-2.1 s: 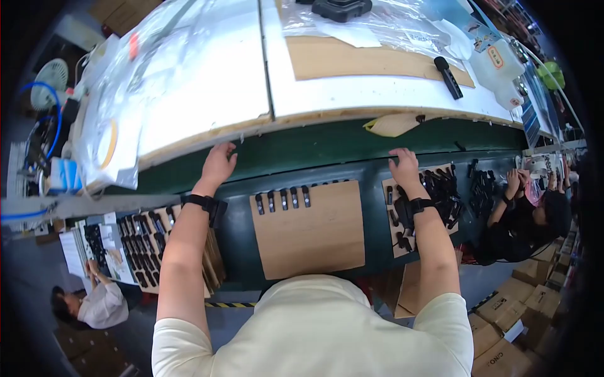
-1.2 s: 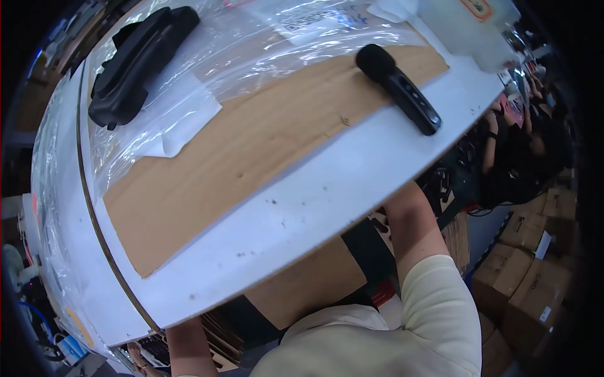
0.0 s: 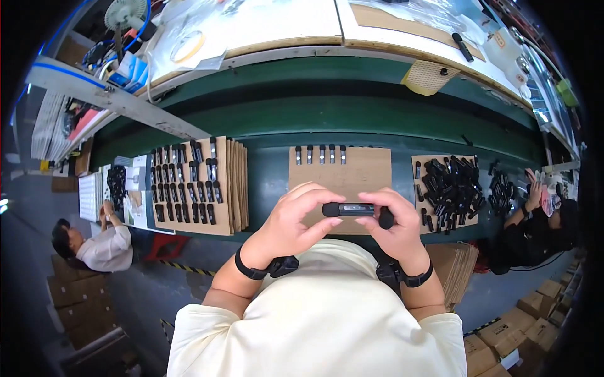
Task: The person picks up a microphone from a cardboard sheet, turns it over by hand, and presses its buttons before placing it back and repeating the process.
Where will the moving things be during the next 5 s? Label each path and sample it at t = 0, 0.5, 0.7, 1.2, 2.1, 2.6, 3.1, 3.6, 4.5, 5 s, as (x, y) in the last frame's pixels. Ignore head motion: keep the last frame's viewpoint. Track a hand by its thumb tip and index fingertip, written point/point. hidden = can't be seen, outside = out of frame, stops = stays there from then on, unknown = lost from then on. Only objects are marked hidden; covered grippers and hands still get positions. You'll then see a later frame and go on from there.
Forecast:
small black microphone: (348, 209) (350, 221) (352, 219) (354, 216) (354, 223) (354, 217) (354, 199) (356, 164) (355, 157) (354, 153)
small black microphone: (386, 219) (392, 232) (393, 229) (399, 227) (397, 234) (396, 233) (376, 195) (363, 157) (353, 157) (358, 182)
left hand: (335, 224)/(340, 199) (339, 227)/(346, 212) (339, 224)/(347, 211) (345, 224)/(349, 207) (355, 235)/(354, 211) (357, 232)/(355, 210) (355, 206)/(352, 173) (326, 185)/(324, 174) (322, 173)/(322, 165) (343, 191)/(345, 173)
right hand: (355, 220)/(361, 201) (358, 228)/(366, 211) (360, 225)/(368, 208) (365, 223)/(373, 206) (362, 230)/(369, 214) (363, 231)/(372, 214) (359, 202)/(360, 190) (357, 162)/(359, 156) (354, 161)/(351, 145) (360, 191)/(361, 170)

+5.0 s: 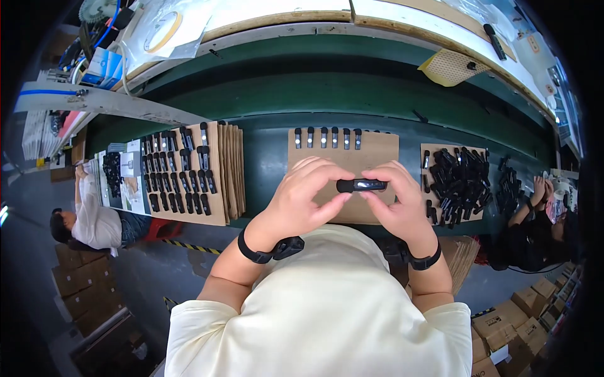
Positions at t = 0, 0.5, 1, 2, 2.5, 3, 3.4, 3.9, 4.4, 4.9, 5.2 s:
small black microphone: (361, 186) (361, 236) (365, 241) (359, 248) (362, 254) (363, 270) (353, 234) (363, 171) (370, 141) stops
small black microphone: (420, 117) (420, 117) (420, 117) (420, 117) (420, 117) (420, 117) (420, 117) (420, 117) (420, 117) (400, 120) (385, 123)
left hand: (344, 195)/(348, 175) (347, 223)/(355, 210) (351, 229)/(351, 206) (355, 234)/(361, 210) (361, 242)/(368, 221) (365, 261)/(372, 243) (352, 222)/(349, 203) (345, 185)/(345, 160) (319, 125)/(317, 117) (329, 115)/(324, 110) (318, 123)/(314, 119)
right hand: (364, 194)/(366, 172) (364, 220)/(370, 210) (369, 221)/(377, 212) (364, 234)/(380, 214) (364, 244)/(385, 221) (362, 263)/(382, 241) (355, 239)/(377, 208) (363, 175)/(363, 164) (370, 141)/(371, 134) (384, 109)/(384, 97) (393, 143)/(394, 132)

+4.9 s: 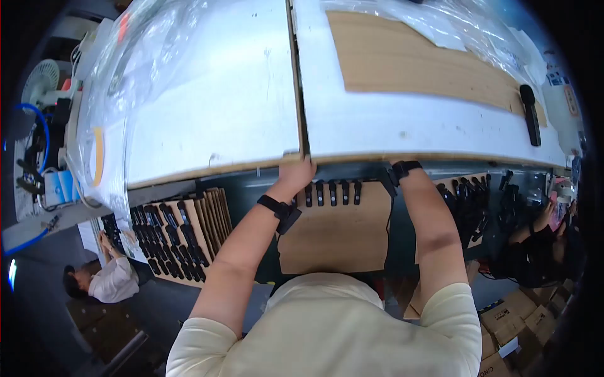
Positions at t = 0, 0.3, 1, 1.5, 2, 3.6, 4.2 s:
small black microphone: (339, 185) (336, 195) (329, 219) (348, 335) (370, 366) (541, 123) (541, 123)
small black microphone: hidden hidden (390, 205) (398, 327) (413, 352) (382, 304) (351, 338)
left hand: (313, 162)/(307, 155) (302, 173)/(297, 168) (323, 220)/(325, 208) (335, 327)/(343, 318) (354, 359)/(361, 361) (332, 318)/(338, 309) (335, 346)/(339, 344)
right hand: (373, 142)/(373, 127) (385, 183)/(385, 169) (375, 216)/(376, 195) (364, 323)/(374, 314) (378, 350)/(394, 344) (395, 308)/(396, 306) (357, 338)/(360, 342)

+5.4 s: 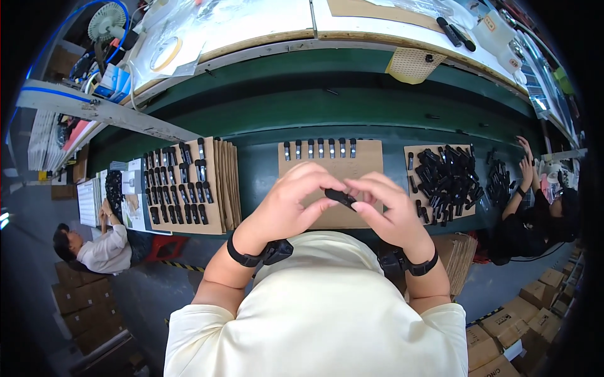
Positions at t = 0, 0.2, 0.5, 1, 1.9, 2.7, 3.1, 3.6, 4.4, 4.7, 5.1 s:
small black microphone: (342, 199) (338, 204) (363, 160) (364, 155) hidden (363, 147) stops
small black microphone: hidden hidden hidden hidden hidden (362, 153) (349, 186) (345, 195) (375, 150) (375, 149) (372, 146)
small black microphone: (331, 91) (331, 91) (331, 91) (331, 91) hidden (279, 135) (292, 177) (306, 192) (290, 179) (294, 173) (323, 173)
left hand: (334, 207)/(338, 187) (329, 204)/(336, 188) (293, 174)/(293, 165) (264, 143)/(262, 140) (248, 143)/(247, 136) (280, 138)/(282, 128) (310, 182)/(310, 170) (332, 206)/(328, 190) (296, 187)/(294, 174) (297, 186)/(296, 171) (311, 182)/(307, 162)
right hand: (353, 210)/(355, 191) (344, 208)/(345, 201) (360, 162)/(365, 161) (362, 155)/(368, 156) (395, 140)/(396, 133) (360, 160)/(361, 146) (343, 193)/(346, 176) (347, 204)/(346, 186) (372, 154)/(379, 154) (373, 152)/(381, 149) (346, 173)/(345, 158)

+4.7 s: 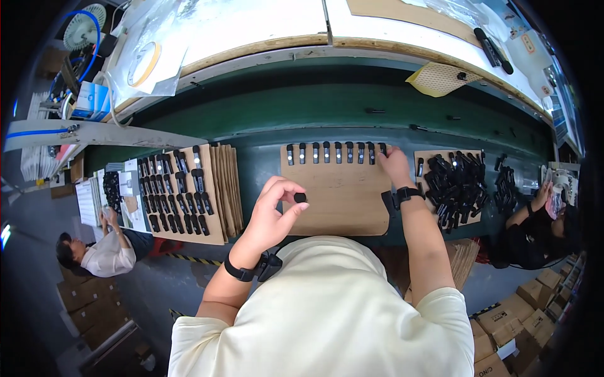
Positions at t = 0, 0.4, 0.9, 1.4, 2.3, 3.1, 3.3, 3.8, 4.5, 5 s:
small black microphone: (299, 198) (331, 205) (334, 240) (337, 244) (291, 179) (290, 174) stops
small black microphone: (375, 111) (375, 111) (375, 111) (375, 111) (375, 111) (375, 111) (375, 111) (357, 131) (324, 169) (326, 240)
small black microphone: (418, 127) (418, 127) (418, 127) (418, 127) (418, 127) (418, 127) (418, 127) (393, 147) (358, 175) (371, 246)
left hand: (302, 206)/(301, 191) (318, 215)/(314, 195) (330, 243)/(331, 225) (329, 244)/(323, 225) (293, 175)/(291, 171) (285, 152)/(279, 148) (289, 130)/(285, 125) (300, 127)/(297, 119) (313, 177)/(313, 161) (322, 236)/(323, 222)
right hand: (380, 153)/(389, 151) (356, 198)/(355, 180) (350, 247)/(352, 226) (354, 244)/(356, 233) (366, 209)/(364, 195) (375, 151)/(375, 147) (370, 135)/(370, 131) (356, 130)/(357, 129) (341, 184)/(341, 167) (343, 238)/(346, 222)

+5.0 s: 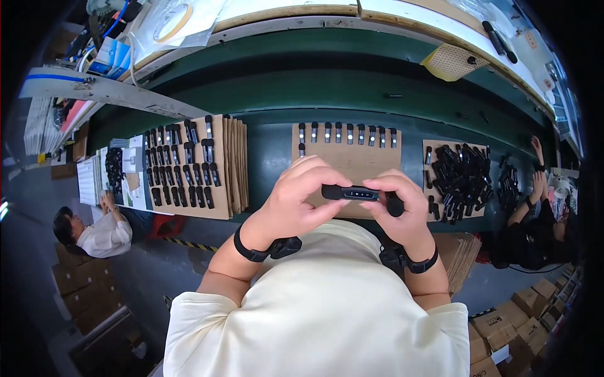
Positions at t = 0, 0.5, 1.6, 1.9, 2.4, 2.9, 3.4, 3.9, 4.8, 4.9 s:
small black microphone: (350, 193) (352, 197) (314, 155) (314, 155) (313, 148) stops
small black microphone: (394, 205) (391, 213) (364, 179) (364, 178) (363, 173) (359, 191) (362, 197) (348, 184) (331, 160) (329, 159)
left hand: (340, 200)/(344, 182) (340, 199)/(338, 176) (312, 153)/(312, 147) (312, 151)/(311, 146) (355, 184)/(358, 165) (351, 198)/(355, 180) (357, 207)/(362, 185) (343, 193)/(352, 176) (316, 170)/(319, 157) (314, 169)/(318, 157)
right hand: (361, 203)/(366, 184) (364, 205)/(368, 191) (367, 191)/(368, 178) (366, 189)/(368, 178) (366, 183)/(370, 170) (366, 200)/(375, 182) (368, 206)/(378, 190) (358, 192)/(358, 178) (330, 168)/(338, 167) (329, 167)/(337, 167)

